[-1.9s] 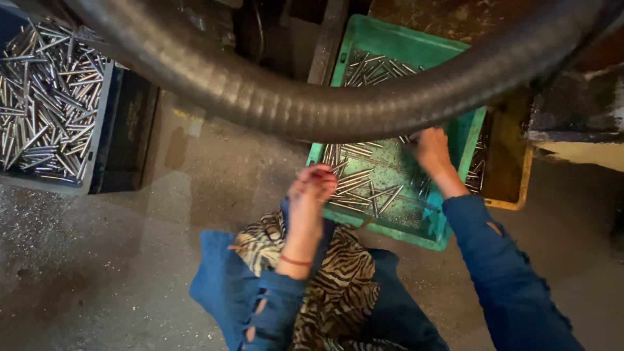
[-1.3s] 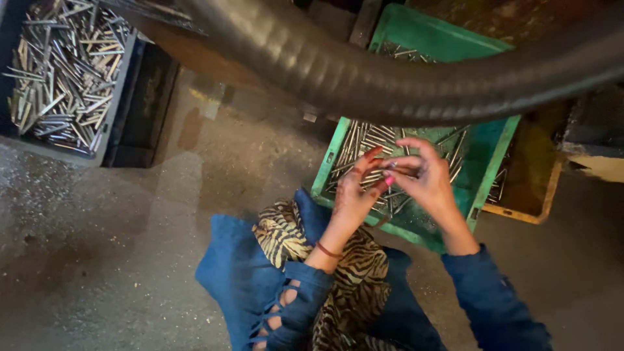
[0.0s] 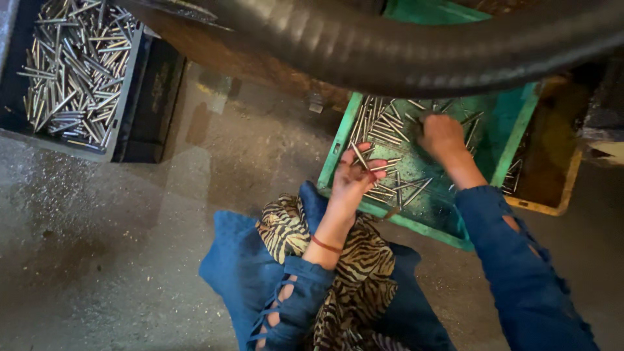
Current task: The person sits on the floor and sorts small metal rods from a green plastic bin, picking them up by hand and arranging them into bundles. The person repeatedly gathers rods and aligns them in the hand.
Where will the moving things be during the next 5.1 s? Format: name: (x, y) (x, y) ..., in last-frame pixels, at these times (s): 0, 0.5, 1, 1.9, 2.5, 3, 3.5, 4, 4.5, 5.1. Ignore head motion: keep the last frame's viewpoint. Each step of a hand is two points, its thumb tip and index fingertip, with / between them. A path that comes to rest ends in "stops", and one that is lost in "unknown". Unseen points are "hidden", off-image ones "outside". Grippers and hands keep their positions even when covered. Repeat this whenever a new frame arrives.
short steel rod: (360, 157) (358, 156) (357, 158) (359, 175) (348, 173) (351, 169) (356, 170) (358, 168) (350, 167) (349, 168)
long steel rod: (417, 127) (419, 131) (415, 155) (347, 183) hidden hidden hidden hidden hidden hidden
small bunch of steel rods: hidden hidden hidden hidden (394, 120) (412, 124) (415, 90) (415, 103) (422, 107) (474, 180)
left hand: (371, 171)/(366, 146) (370, 171)/(366, 149) (369, 171)/(366, 151) (346, 158)/(358, 148) (347, 156)/(357, 158) (354, 156)/(360, 155) (358, 155)/(363, 154) (361, 154)/(365, 154) (352, 153)/(357, 152) (349, 156)/(354, 154)
right hand: (419, 129)/(426, 125) (413, 134)/(417, 125) (415, 160)/(415, 151) (367, 170)/(364, 158) (390, 126)/(397, 117) (406, 128)/(410, 120) (398, 94)/(403, 86) (414, 107)/(397, 101) (416, 111)/(409, 106) (465, 173)/(465, 164)

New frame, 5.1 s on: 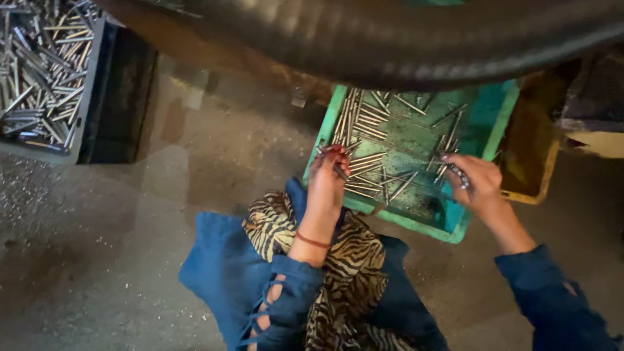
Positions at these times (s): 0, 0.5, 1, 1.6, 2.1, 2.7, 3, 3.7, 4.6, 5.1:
short steel rod: (333, 164) (324, 163) (314, 163) (310, 162) (316, 162) (319, 164) (324, 166) (330, 159) (332, 157) (338, 157)
small bunch of steel rods: (457, 173) (429, 176) (547, 165) hidden hidden hidden hidden hidden hidden hidden
thin coiled metal shaving: hidden hidden hidden hidden (307, 149) (313, 147) (321, 144) (327, 140) (330, 139) (335, 138)
small bunch of steel rods: hidden hidden hidden (459, 109) (448, 123) (472, 116) (454, 100) (452, 78) (430, 163) (557, 102)
left hand: (334, 151)/(338, 149) (396, 196)/(393, 195) (335, 149)/(343, 149) (319, 143)/(327, 134) (324, 144)/(332, 137) (325, 145)/(336, 139) (331, 143)/(343, 142) (338, 139)/(349, 142) (340, 139)/(351, 142) (345, 140)/(356, 143)
right hand: (448, 166)/(448, 157) (440, 160)/(438, 167) (566, 162)/(549, 164) (448, 118)/(466, 100) (451, 129)/(498, 111) (472, 94)/(475, 84) (446, 95)/(465, 96) (440, 75)/(453, 84) (421, 165)/(431, 158) (537, 129)/(562, 117)

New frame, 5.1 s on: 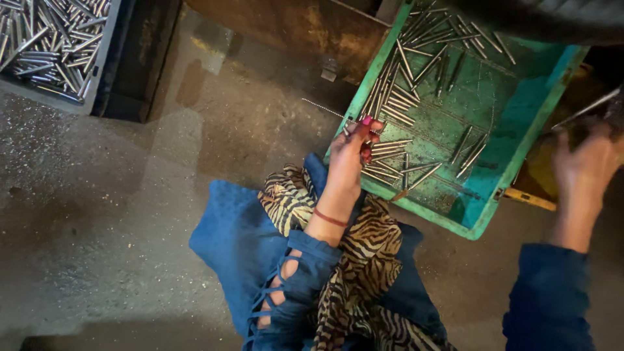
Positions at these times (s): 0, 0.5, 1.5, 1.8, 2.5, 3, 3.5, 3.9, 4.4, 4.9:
small bunch of steel rods: (468, 152) (466, 143) (477, 126) (504, 150) (571, 143) hidden hidden hidden hidden hidden
small bunch of steel rods: (420, 173) (420, 173) (420, 173) (420, 173) (420, 173) (420, 173) (423, 137) (423, 164) (452, 176) (475, 157)
right hand: (561, 135)/(589, 125) (459, 149)/(470, 153) (468, 139)/(471, 128) (478, 147)/(481, 140) (545, 144)/(549, 141) (434, 157)/(429, 142) (413, 141)/(414, 137) (420, 177)/(415, 163) (431, 168)/(436, 185) (460, 151)/(449, 141)

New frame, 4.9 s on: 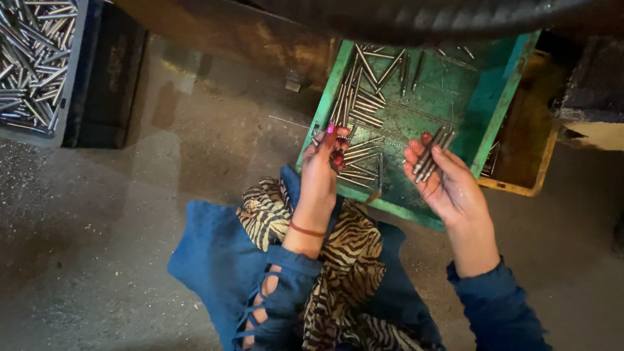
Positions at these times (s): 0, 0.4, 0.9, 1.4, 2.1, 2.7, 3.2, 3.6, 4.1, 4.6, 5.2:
thin coiled metal shaving: (325, 131) (326, 131) (309, 133) (310, 131) (319, 128) (314, 132) (315, 134) stops
bundle of steel rods: (361, 151) (361, 151) (361, 151) (363, 150) (370, 154) (455, 168) (462, 167) (466, 161) (475, 173) (481, 167) (457, 174)
left hand: (330, 130)/(343, 134) (332, 132)/(345, 134) (313, 128)/(326, 126) (313, 126)/(325, 125) (321, 125)/(332, 127) (316, 129)/(328, 131) stops
right hand: (436, 147)/(424, 138) (447, 152)/(434, 141) (493, 124)/(482, 122) (361, 169)/(363, 147) (382, 165)/(384, 161) (440, 167)/(439, 158) (451, 165)/(449, 156) (466, 157)/(460, 154) (492, 165)/(489, 157) (494, 160)/(493, 153) (459, 168)/(454, 163)

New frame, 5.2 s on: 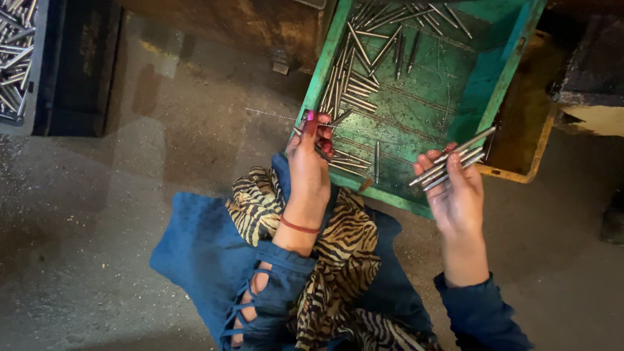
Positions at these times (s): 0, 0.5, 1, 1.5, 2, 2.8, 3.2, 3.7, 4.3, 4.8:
thin coiled metal shaving: (309, 121) (312, 120) (310, 120) (304, 119) (309, 114) (309, 119) (309, 122) (286, 127) (294, 126) (296, 124)
bundle of steel rods: (451, 162) (465, 160) hidden hidden hidden hidden hidden hidden hidden hidden
bundle of steel rods: (361, 93) (361, 93) (361, 93) (363, 90) (368, 88) (377, 102) (404, 133) (398, 158) (407, 187) (412, 186)
left hand: (310, 119)/(323, 120) (312, 117)/(326, 120) (310, 115)/(326, 116) (303, 113)/(318, 110) (309, 110)/(324, 110) (309, 115)/(323, 117) (308, 117)/(323, 120) (289, 123)/(300, 121) (296, 122)/(307, 120) (296, 122)/(307, 121)
right hand: (454, 156)/(448, 151) (476, 146)/(468, 144) (467, 129)/(464, 120) (361, 107)/(375, 74) (361, 108)/(375, 96) (365, 112)/(378, 115) (400, 151)/(402, 150) (391, 168)/(395, 166) (392, 182)/(396, 175) (392, 189)/(393, 185)

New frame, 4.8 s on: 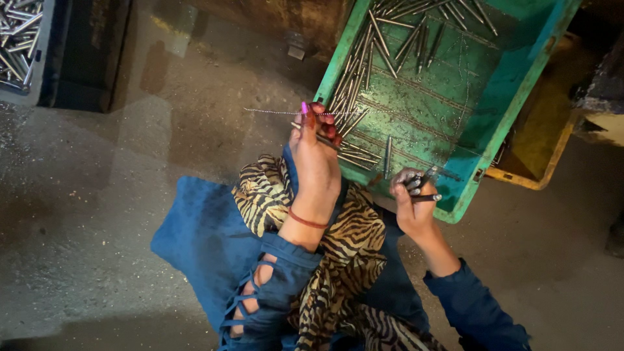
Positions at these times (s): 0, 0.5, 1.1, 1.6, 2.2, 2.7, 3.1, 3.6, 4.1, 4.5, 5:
short steel rod: (314, 136) (313, 135) (317, 134) (317, 135) (318, 134) (316, 136) (320, 132) (321, 126) (327, 125) (329, 125) (332, 126)
thin coiled metal shaving: (305, 113) (303, 115) (309, 111) (310, 112) (312, 112) (309, 115) (312, 110) (316, 106) (322, 104) (325, 104) (328, 106)
bundle of steel rods: (420, 184) (426, 180) (424, 159) (425, 157) (578, 119) hidden hidden hidden hidden hidden hidden
bundle of steel rods: (427, 45) (427, 45) (427, 45) (427, 45) (427, 45) (427, 40) (424, 34) (425, 42) (409, 44) (436, 72) (416, 141)
left hand: (306, 111)/(317, 110) (304, 111)/(315, 111) (311, 107)/(323, 111) (310, 107)/(324, 111) (315, 108)/(326, 111) (309, 109)/(322, 113) (314, 106)/(325, 111) (314, 100)/(328, 105) (319, 97)/(334, 104) (324, 98)/(336, 104) (331, 100)/(342, 106)
right hand: (399, 186)/(399, 182) (402, 182)/(399, 184) (435, 147)/(431, 154) (435, 149)/(432, 158) (605, 106)/(588, 100) (415, 30)/(433, 29) (412, 49)/(426, 21) (417, 31)/(428, 10) (402, 43)/(405, 15) (441, 61)/(442, 35) (420, 129)/(410, 121)

